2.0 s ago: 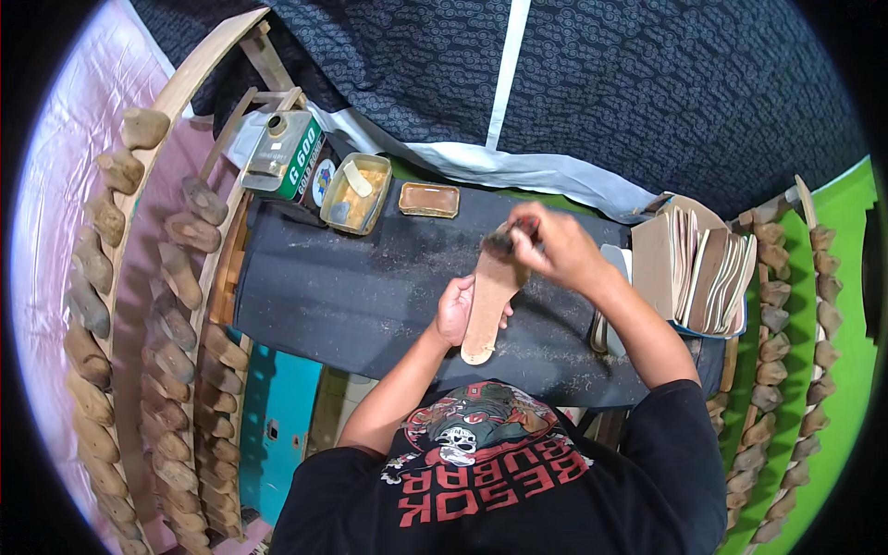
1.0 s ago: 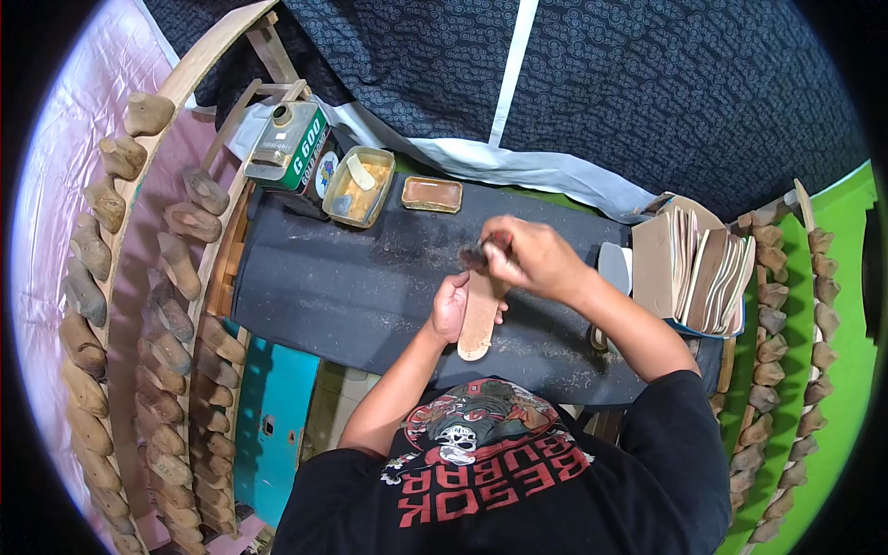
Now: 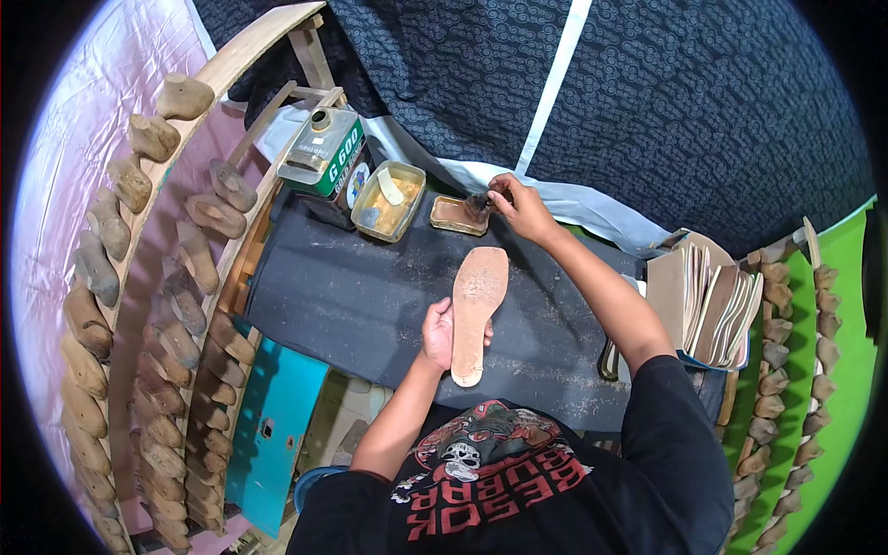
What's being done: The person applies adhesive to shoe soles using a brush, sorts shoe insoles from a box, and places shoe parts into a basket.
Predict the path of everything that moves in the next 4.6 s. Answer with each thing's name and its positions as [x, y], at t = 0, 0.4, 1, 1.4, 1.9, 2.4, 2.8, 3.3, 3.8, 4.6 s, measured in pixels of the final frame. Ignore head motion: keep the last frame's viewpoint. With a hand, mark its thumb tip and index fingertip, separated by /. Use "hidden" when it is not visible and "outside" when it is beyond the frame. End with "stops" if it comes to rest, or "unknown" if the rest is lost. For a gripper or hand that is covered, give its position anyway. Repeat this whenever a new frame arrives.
tan shoe sole with white underside: [475, 312] [477, 298] [506, 275] [514, 276] [517, 281] [513, 282] [512, 284] [512, 284] [515, 281] [521, 283]
red-handled glue brush: [488, 198] [527, 189] [545, 309] [553, 299] [556, 279] [546, 283] [555, 245] [549, 264] [560, 283] [545, 326]
left hand: [445, 299]/[486, 303] [452, 281]/[489, 287] [479, 255]/[514, 254] [489, 257]/[525, 258] [493, 260]/[528, 261] [488, 262]/[523, 259] [488, 264]/[523, 267] [487, 265]/[521, 264] [489, 262]/[526, 266] [495, 261]/[529, 266]
right hand: [492, 194]/[494, 186] [545, 178]/[542, 173] [552, 318]/[552, 302] [559, 310]/[562, 296] [558, 295]/[564, 276] [549, 296]/[552, 281] [563, 245]/[568, 231] [555, 270]/[557, 255] [564, 301]/[566, 287] [548, 357]/[549, 337]

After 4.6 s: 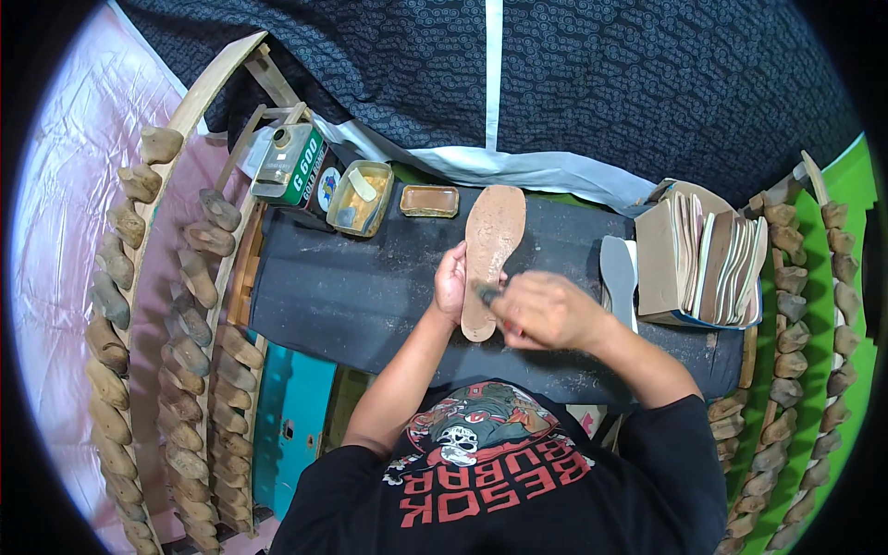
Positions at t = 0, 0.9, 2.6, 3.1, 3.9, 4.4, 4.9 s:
tan shoe sole with white underside: [487, 258] [421, 290] [471, 233] stops
red-handled glue brush: [495, 297] [450, 190] [502, 285] [500, 301] [490, 322] [487, 315] [479, 314]
left hand: [456, 240]/[493, 240] [396, 284]/[425, 274] [439, 222]/[476, 218] [440, 221]/[476, 218] stops
right hand: [507, 330]/[497, 308] [456, 188]/[457, 179] [516, 290]/[514, 282] [509, 304]/[507, 294] [497, 320]/[495, 310] [490, 310]/[489, 299] [487, 301]/[487, 292]

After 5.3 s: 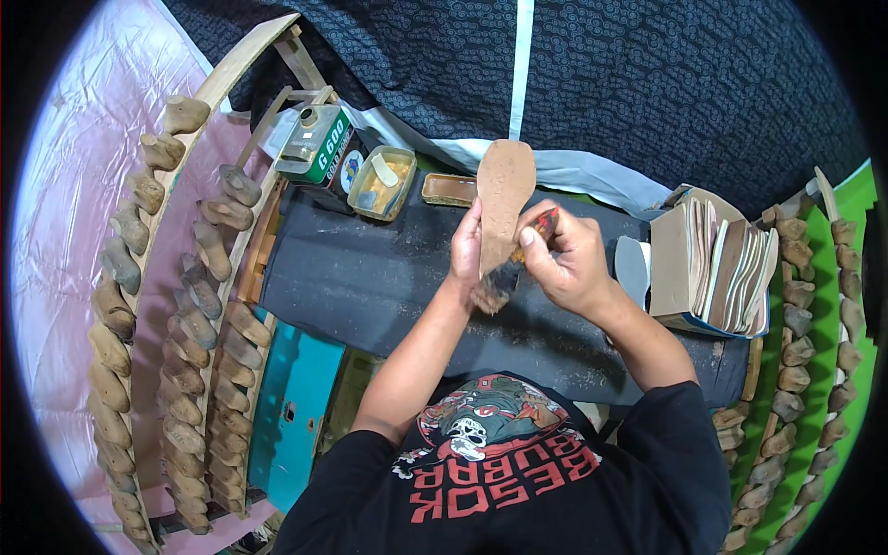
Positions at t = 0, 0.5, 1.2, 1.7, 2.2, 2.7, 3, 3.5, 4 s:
tan shoe sole with white underside: [501, 215] [498, 216] [508, 220] [509, 225] [511, 228] [503, 227] [499, 226] [509, 231] [507, 239]
red-handled glue brush: [513, 261] [510, 271] [523, 237] [527, 248] [553, 245] [550, 265] [520, 309] [556, 218] [559, 225]
left hand: [475, 199]/[513, 187] [468, 201]/[507, 201] [479, 210]/[514, 197] [478, 212]/[515, 203] [479, 211]/[513, 205] [471, 215]/[500, 207] [470, 212]/[492, 197] [478, 216]/[500, 196] [480, 225]/[502, 203]
right hand: [522, 233]/[525, 235] [523, 250]/[530, 245] [525, 232]/[536, 223] [532, 246]/[540, 237] [561, 233]/[570, 229] [552, 259]/[561, 252] [525, 302]/[534, 292] [563, 225]/[569, 215] [562, 222]/[569, 212]

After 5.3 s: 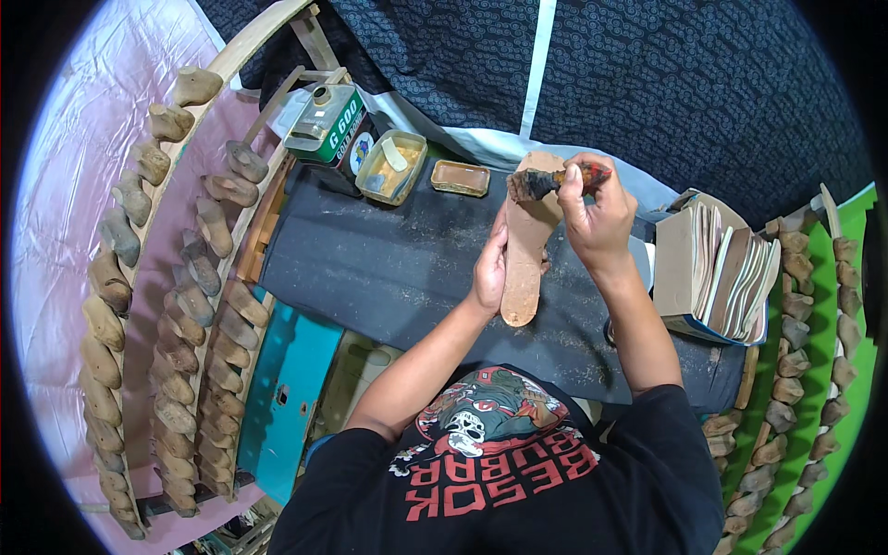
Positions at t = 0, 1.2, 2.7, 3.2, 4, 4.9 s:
tan shoe sole with white underside: [527, 237] [515, 247] [406, 268] [420, 272] [442, 306] [356, 393]
red-handled glue brush: [554, 180] [574, 190] [482, 180] stops
left hand: [502, 228]/[516, 196] [494, 236]/[514, 215] [381, 269]/[398, 251] [394, 268]/[411, 248] [415, 303]/[419, 289] [354, 399]/[327, 381]
right hand: [564, 172]/[571, 165] [581, 203]/[587, 186] [492, 174]/[494, 175] [508, 185]/[533, 187] [457, 300]/[437, 300] [382, 411]/[365, 387]

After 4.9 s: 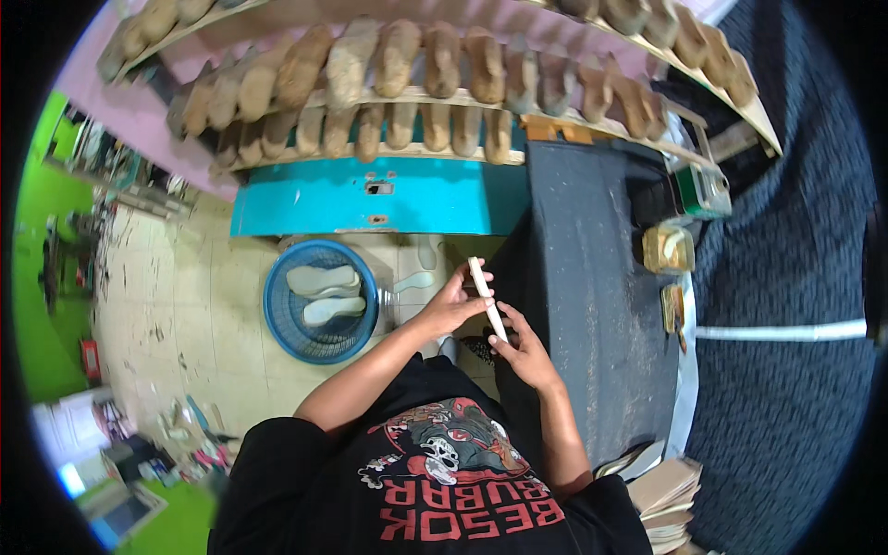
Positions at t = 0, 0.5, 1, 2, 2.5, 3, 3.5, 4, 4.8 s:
tan shoe sole with white underside: [487, 298] [386, 333] [332, 340] [320, 302] [329, 300] [336, 302] stops
left hand: [489, 303]/[481, 259] [381, 344]/[352, 318] [332, 348]/[319, 337] [325, 326]/[311, 314] [333, 336]/[322, 312] [338, 329]/[326, 313] [322, 361]/[324, 356] [322, 321]/[331, 315] [445, 358]/[457, 358]
right hand: [492, 338]/[500, 307] [425, 344]/[423, 314] [367, 345]/[361, 319] [352, 318]/[349, 306] [357, 339]/[355, 308] [351, 332]/[355, 309] [405, 356]/[397, 345] [382, 373]/[384, 360] [542, 454]/[547, 449]

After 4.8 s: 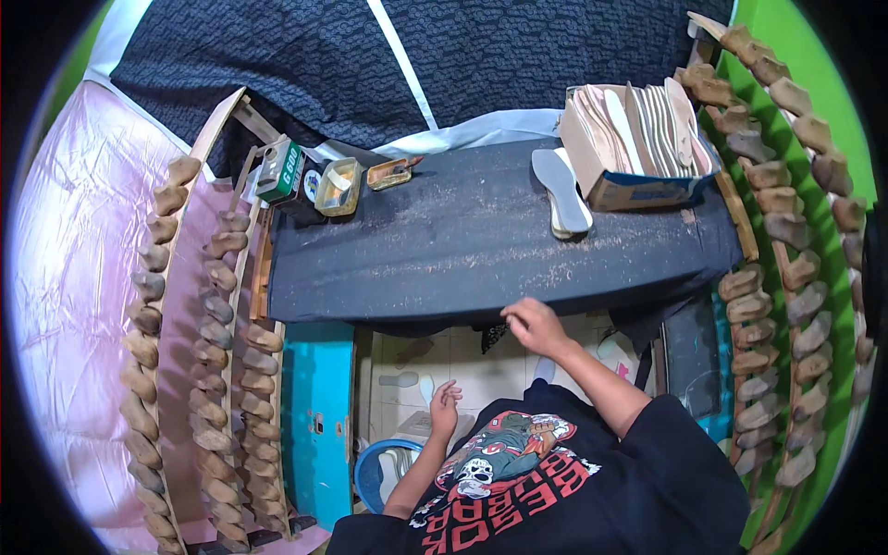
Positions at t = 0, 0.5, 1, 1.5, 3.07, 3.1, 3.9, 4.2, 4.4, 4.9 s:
red-handled glue brush: [398, 168] [398, 168] [398, 168] [398, 168] [398, 168] [405, 166] [387, 156] [381, 159] [382, 156] [396, 141]
tan shoe sole with grey underside: [561, 187] [559, 185] [560, 187] [540, 201] [402, 251] [401, 250] [378, 242] [384, 238] [389, 239] [396, 228]
left hand: [449, 394]/[450, 383] [468, 308]/[473, 298] [504, 254]/[515, 249] [537, 210]/[541, 202] [384, 251]/[414, 237] [383, 251]/[413, 237] [362, 241]/[389, 227] [368, 237]/[395, 223] [372, 239]/[398, 226] [380, 225]/[406, 211]
right hand: [513, 319]/[509, 314] [559, 231]/[567, 204] [575, 233]/[575, 214] [559, 242]/[565, 231] [421, 178]/[428, 171] [419, 173]/[426, 168] [401, 157]/[402, 153] [402, 163]/[399, 156] [401, 163]/[401, 156] [418, 141]/[417, 139]

